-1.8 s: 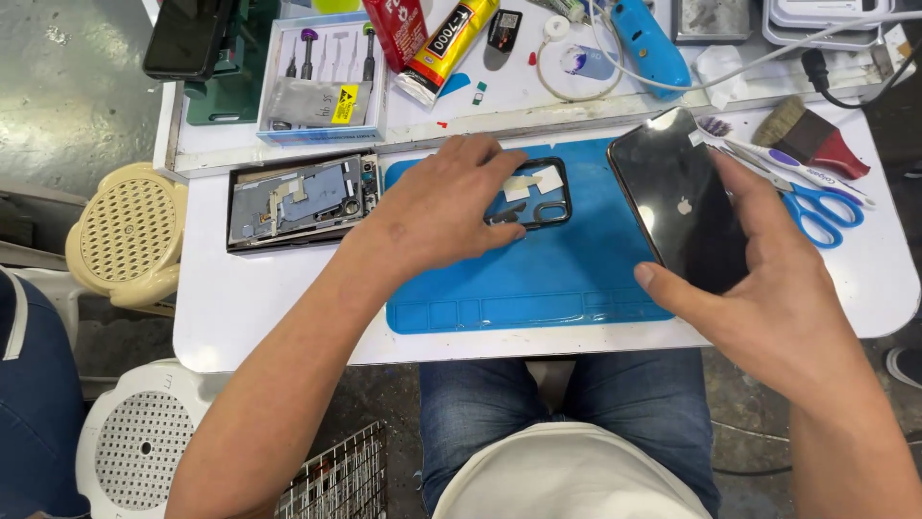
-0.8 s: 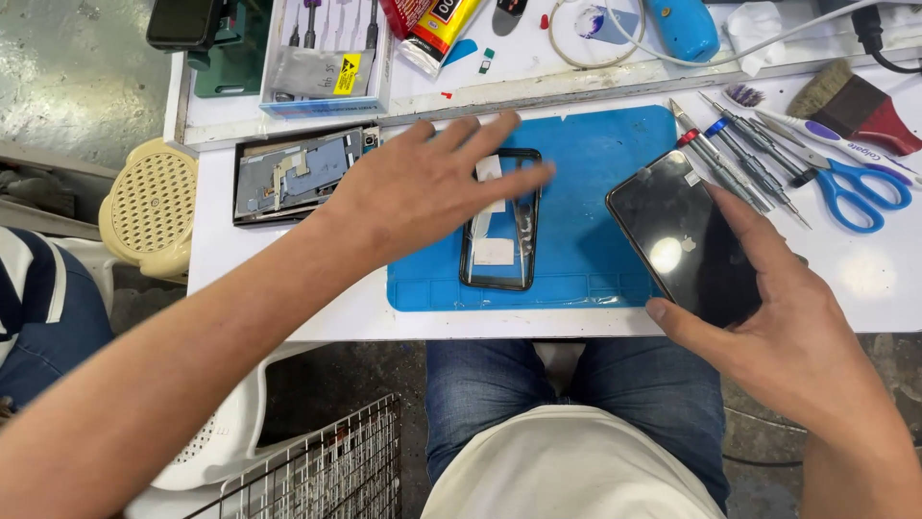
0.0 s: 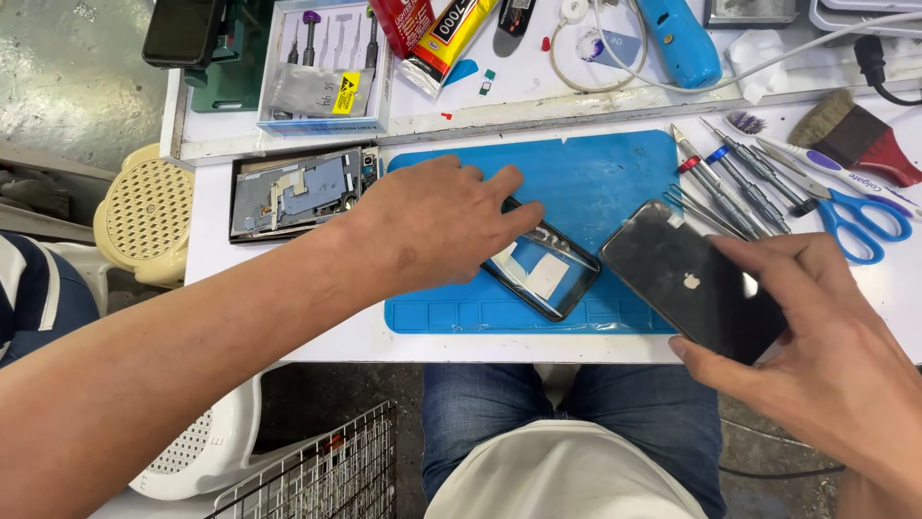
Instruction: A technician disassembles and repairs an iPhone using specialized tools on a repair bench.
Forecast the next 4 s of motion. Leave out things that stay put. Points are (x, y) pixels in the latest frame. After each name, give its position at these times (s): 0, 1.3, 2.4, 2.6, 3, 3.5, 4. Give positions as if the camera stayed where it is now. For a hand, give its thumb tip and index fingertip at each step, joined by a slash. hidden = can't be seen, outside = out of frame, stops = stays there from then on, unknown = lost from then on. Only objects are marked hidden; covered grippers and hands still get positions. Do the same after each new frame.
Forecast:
black iPhone with Apple logo on screen: (691, 283) (514, 247) stops
clear phone case with black rim: (532, 258) (507, 251) stops
left hand: (476, 242)/(532, 212) (454, 217)/(470, 187) (440, 217)/(468, 189) (443, 224)/(467, 188) (445, 231)/(454, 196) (440, 230)/(451, 181) (456, 237)/(464, 187)
right hand: (692, 352)/(716, 239) (521, 307)/(523, 206) (518, 304)/(523, 205) (519, 305)/(521, 207) (521, 304)/(525, 208) (519, 303)/(519, 206) (514, 302)/(514, 204)

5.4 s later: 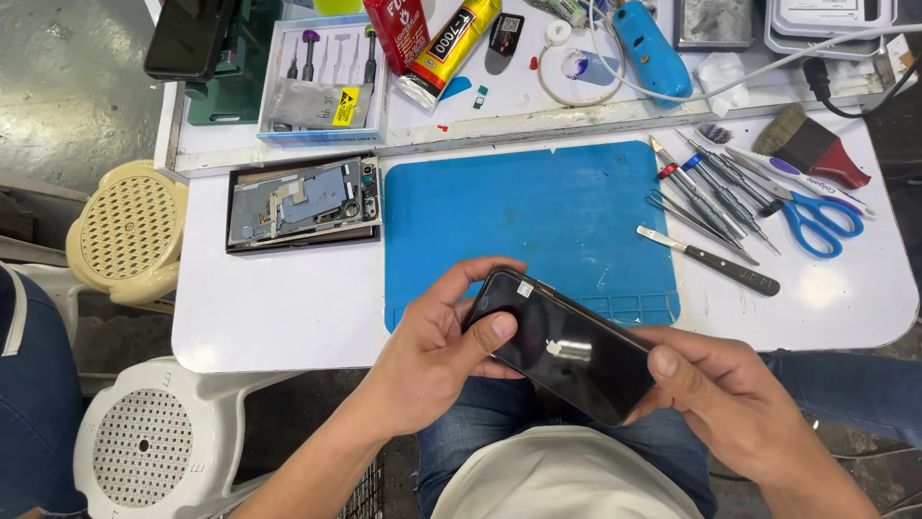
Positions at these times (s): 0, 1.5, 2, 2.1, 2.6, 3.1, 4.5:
black iPhone with Apple logo on screen: (559, 347) (563, 344) (562, 321) (564, 322) (554, 335) (526, 319) (433, 75)
clear phone case with black rim: (559, 347) (563, 344) (562, 321) (564, 322) (554, 335) (526, 319) (430, 75)
left hand: (510, 320)/(523, 271) (522, 324)/(529, 270) (524, 317)/(532, 280) (519, 312)/(527, 268) (496, 300)/(521, 275) (465, 293)/(594, 305) (357, 32)/(466, 21)
right hand: (660, 357)/(613, 328) (614, 396)/(615, 325) (607, 378)/(603, 343) (608, 378)/(599, 345) (593, 390)/(583, 357) (569, 387)/(542, 363) (601, 216)/(633, 132)

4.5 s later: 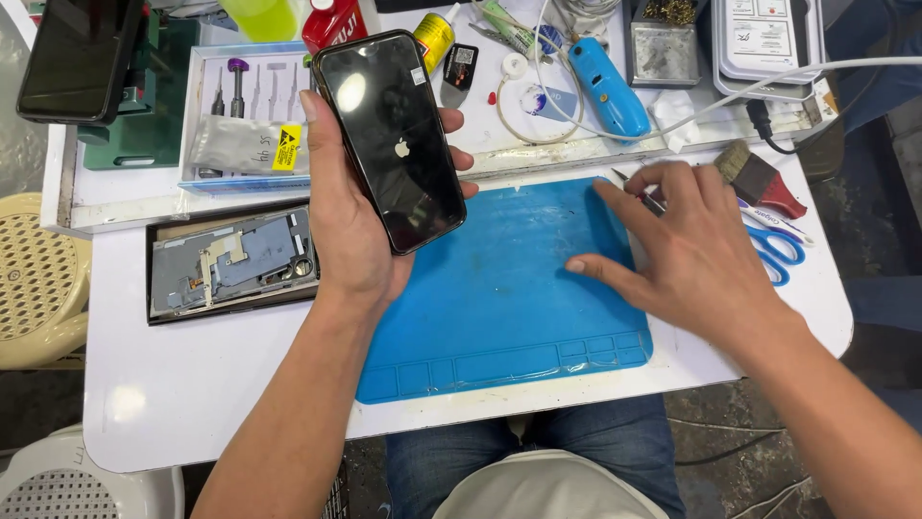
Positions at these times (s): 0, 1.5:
right hand: (575, 268)/(601, 183) (560, 236)/(567, 184)

